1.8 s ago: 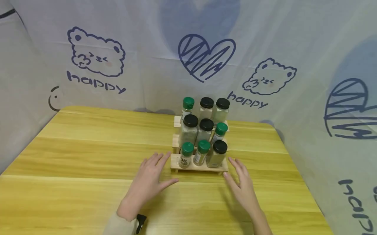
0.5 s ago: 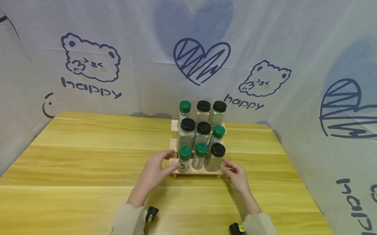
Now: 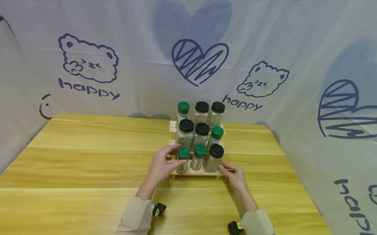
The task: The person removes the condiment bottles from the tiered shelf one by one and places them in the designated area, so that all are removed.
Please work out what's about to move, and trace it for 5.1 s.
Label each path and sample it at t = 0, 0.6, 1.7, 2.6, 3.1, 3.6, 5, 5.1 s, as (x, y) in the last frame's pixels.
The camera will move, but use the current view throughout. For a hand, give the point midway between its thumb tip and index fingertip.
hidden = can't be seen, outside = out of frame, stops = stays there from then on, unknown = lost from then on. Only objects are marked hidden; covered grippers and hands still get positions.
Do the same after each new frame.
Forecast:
small green-capped spice bottle: (183, 160) (183, 160) (170, 155) (156, 143) (160, 141) (162, 141) stops
left hand: (183, 151) (185, 152) (171, 147) (157, 136) (161, 134) (163, 134) (157, 139) (158, 140)

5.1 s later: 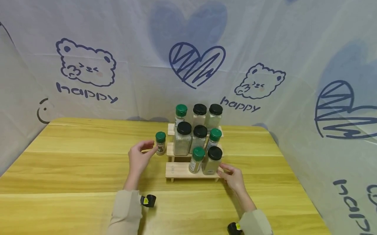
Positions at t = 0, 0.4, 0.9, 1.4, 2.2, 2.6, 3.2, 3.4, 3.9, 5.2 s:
small green-capped spice bottle: (196, 160) (196, 160) (196, 160) (196, 160) (197, 160) (197, 160) (193, 163) (190, 163) (181, 163) (157, 155)
left hand: (156, 143) (164, 144) (177, 147) (188, 150) (199, 151) (200, 152) (196, 153) (193, 154) (183, 154) (157, 145)

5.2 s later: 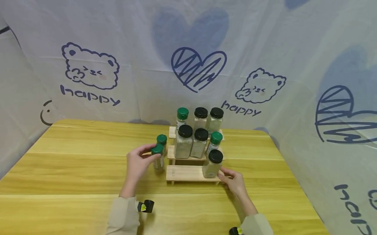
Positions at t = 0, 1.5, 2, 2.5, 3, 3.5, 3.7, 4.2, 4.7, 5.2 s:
small green-capped spice bottle: (158, 157) (151, 145) stops
left hand: (159, 148) (152, 137) (149, 137) (146, 137) (153, 141) (164, 144) (168, 145) (181, 150) (196, 153) (209, 154)

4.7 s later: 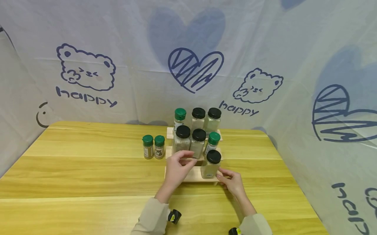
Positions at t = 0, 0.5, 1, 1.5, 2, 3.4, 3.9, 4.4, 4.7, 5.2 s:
black-capped square spice jar: (211, 164) (211, 164) (211, 164) (211, 165) (208, 166) (184, 164) (170, 160) (158, 159) (151, 159) (140, 155)
left hand: (194, 154) (207, 154) (212, 155) (212, 156) (208, 157) (184, 155) (169, 152) (157, 150) (150, 150) (139, 146)

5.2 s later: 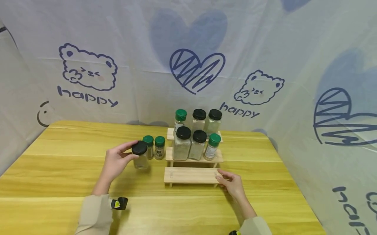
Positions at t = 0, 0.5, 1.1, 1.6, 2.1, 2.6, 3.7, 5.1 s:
black-capped square spice jar: (140, 155) (135, 148) stops
left hand: (140, 146) (134, 140) (134, 137) (135, 138) (135, 138) (134, 137) (131, 139) (170, 138)

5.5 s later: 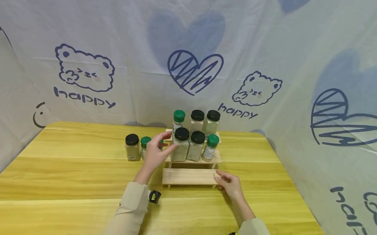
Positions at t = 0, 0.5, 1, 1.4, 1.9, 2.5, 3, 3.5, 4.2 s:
large black-capped spice jar: (180, 144) (180, 144) (180, 145) (180, 145) (177, 146) (169, 146) (157, 147) (153, 153) (155, 159)
left hand: (175, 137) (178, 138) (179, 138) (179, 139) (177, 139) (168, 140) (155, 142) (152, 147) (155, 153)

